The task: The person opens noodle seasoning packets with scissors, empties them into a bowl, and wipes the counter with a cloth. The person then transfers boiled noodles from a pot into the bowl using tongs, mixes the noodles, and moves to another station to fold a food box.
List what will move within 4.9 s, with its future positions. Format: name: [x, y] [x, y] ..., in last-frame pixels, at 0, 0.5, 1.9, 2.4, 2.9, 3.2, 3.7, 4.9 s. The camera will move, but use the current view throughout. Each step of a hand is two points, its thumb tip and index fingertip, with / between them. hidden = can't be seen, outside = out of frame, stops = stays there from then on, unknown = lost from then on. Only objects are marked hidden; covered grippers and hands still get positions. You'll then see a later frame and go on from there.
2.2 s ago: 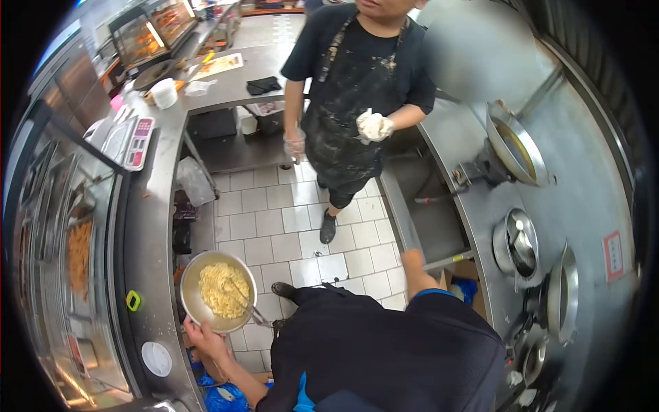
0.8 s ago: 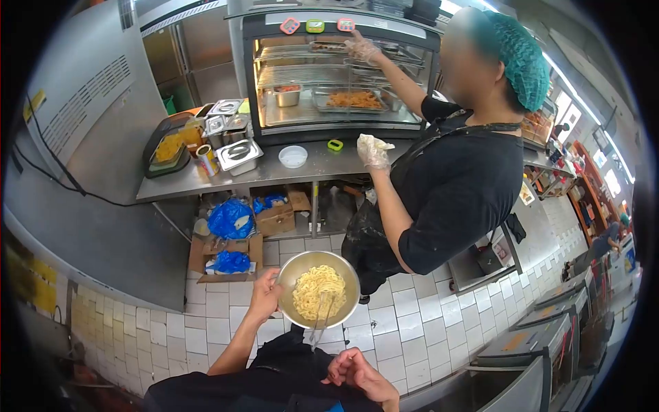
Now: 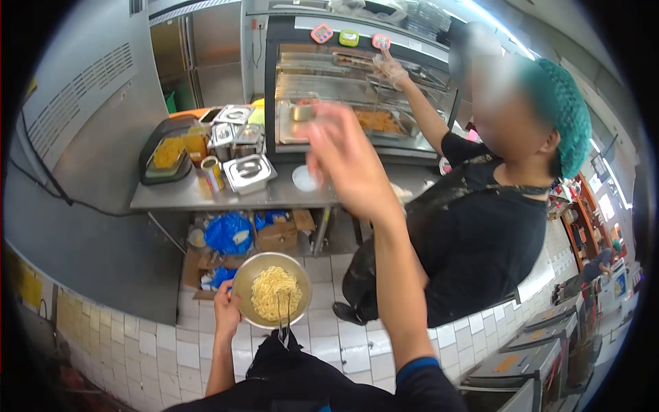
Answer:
steel bowl of noodles: [271, 290] [224, 235] [232, 223] [216, 238] [218, 235] [220, 231] [239, 211] [357, 381]
metal tongs: [283, 316] [238, 257] [247, 244] [234, 254] [238, 253] [238, 249] [252, 232] [348, 401]
left hand: [239, 292]/[240, 281] [198, 243]/[197, 235] [208, 234]/[205, 225] [194, 253]/[189, 245] [197, 249]/[191, 242] [198, 245]/[194, 237] [211, 219]/[210, 210] [330, 367]/[337, 357]
right hand: [308, 140]/[315, 126] [301, 58]/[314, 55] [313, 40]/[322, 46] [318, 30]/[310, 41] [316, 32]/[298, 46] [319, 27]/[300, 43] [283, 138]/[277, 151] [338, 410]/[348, 409]

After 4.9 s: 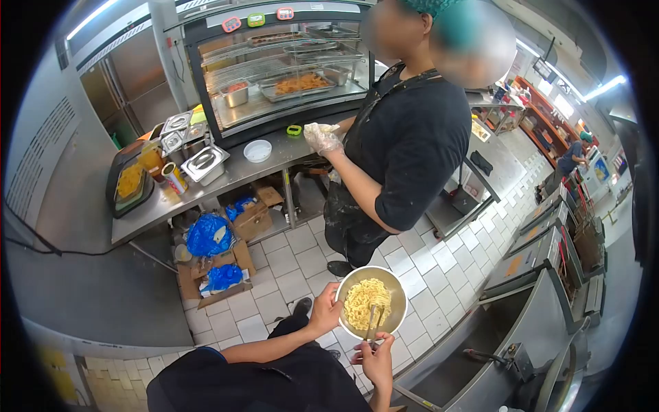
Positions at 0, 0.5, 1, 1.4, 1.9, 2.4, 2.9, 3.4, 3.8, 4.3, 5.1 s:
steel bowl of noodles: [372, 302] [384, 306] [399, 313] [427, 314] [479, 264] [527, 273] [528, 215] [531, 174] [533, 160] [526, 141] [522, 120]
metal tongs: [373, 325] [394, 334] [409, 344] [436, 344] [492, 290] [532, 283] [546, 224] [543, 182] [538, 166] [531, 145] [528, 125]
left hand: [340, 297]/[342, 285] [352, 301]/[355, 285] [371, 303]/[376, 286] [403, 303]/[407, 289] [464, 252]/[467, 244] [520, 256]/[523, 253] [523, 206]/[522, 202] [525, 168]/[524, 163] [528, 156]/[527, 152] [521, 139]/[520, 135] [519, 119]/[518, 116]
right hand: [366, 338]/[377, 335] [397, 347]/[401, 339] [410, 361]/[417, 353] [432, 355]/[446, 341] [504, 290]/[499, 292] [535, 281]/[534, 295] [551, 230]/[550, 233] [545, 188]/[544, 185] [540, 169]/[539, 167] [535, 149]/[533, 147] [530, 127]/[528, 126]

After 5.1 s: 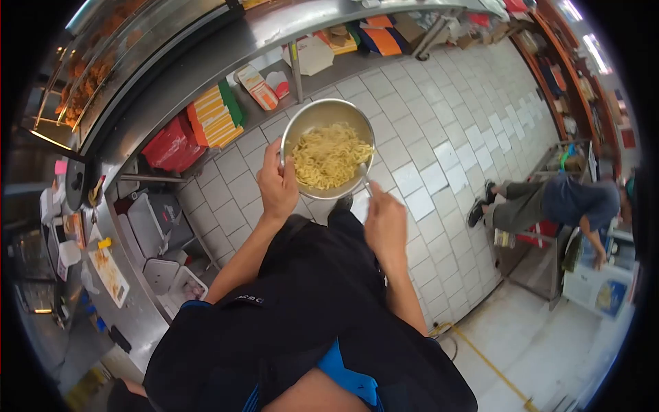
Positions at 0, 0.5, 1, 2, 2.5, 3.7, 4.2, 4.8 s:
steel bowl of noodles: [327, 149] [266, 46] outside outside outside outside stops
metal tongs: [364, 176] [285, 44] [320, 13] [306, 3] [306, 1] stops
left hand: [288, 157]/[283, 139] [237, 57]/[229, 54] [273, 1]/outside outside outside outside stops
right hand: [368, 198]/[370, 180] [292, 45]/[295, 44] [328, 9]/[339, 11] [312, 2]/[318, 2] [308, 1]/[317, 4] [303, 4]/[311, 9] [307, 1]/[314, 4] outside/[305, 5]

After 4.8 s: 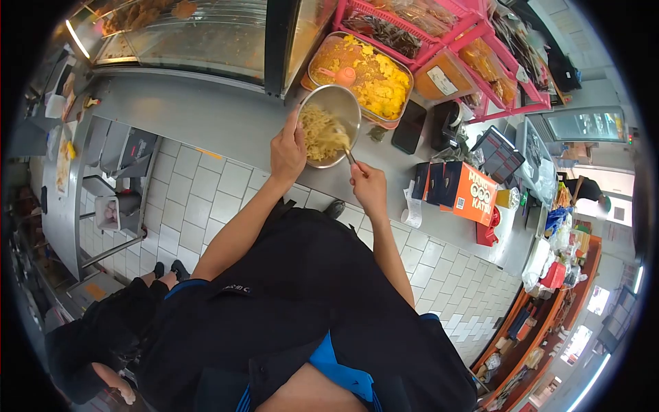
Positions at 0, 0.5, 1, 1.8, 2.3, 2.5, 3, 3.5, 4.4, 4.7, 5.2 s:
steel bowl of noodles: [327, 126] [327, 124] [327, 124] [327, 124] [328, 122] [327, 122] [324, 123] [253, 145] [229, 139] stops
metal tongs: [348, 154] [364, 164] [364, 164] [364, 164] [344, 154] [347, 149] [352, 138] [291, 150] [275, 133] stops
orange Mang Katsu food box: [475, 193] [475, 193] [485, 198] [408, 208] [372, 179] [372, 179] [372, 179] [372, 179] [351, 196] [362, 200] [354, 206]
left hand: [301, 122]/[298, 104] [294, 127]/[282, 116] [462, 208]/[483, 174] [357, 222]/[363, 184] [300, 140]/[301, 141] [324, 191]/[307, 162] [304, 150]/[294, 149] [241, 173]/[242, 171] [357, 183]/[364, 156] [355, 176]/[362, 153] [360, 151]/[351, 148]
right hand: [347, 165]/[344, 165] [460, 215]/[456, 204] [499, 218]/[493, 205] [405, 206]/[406, 199] [384, 181]/[402, 173] [339, 165]/[354, 153] [357, 142]/[367, 133] [313, 160]/[315, 140] [348, 191]/[351, 167] [349, 193]/[352, 170] [352, 196]/[356, 174]

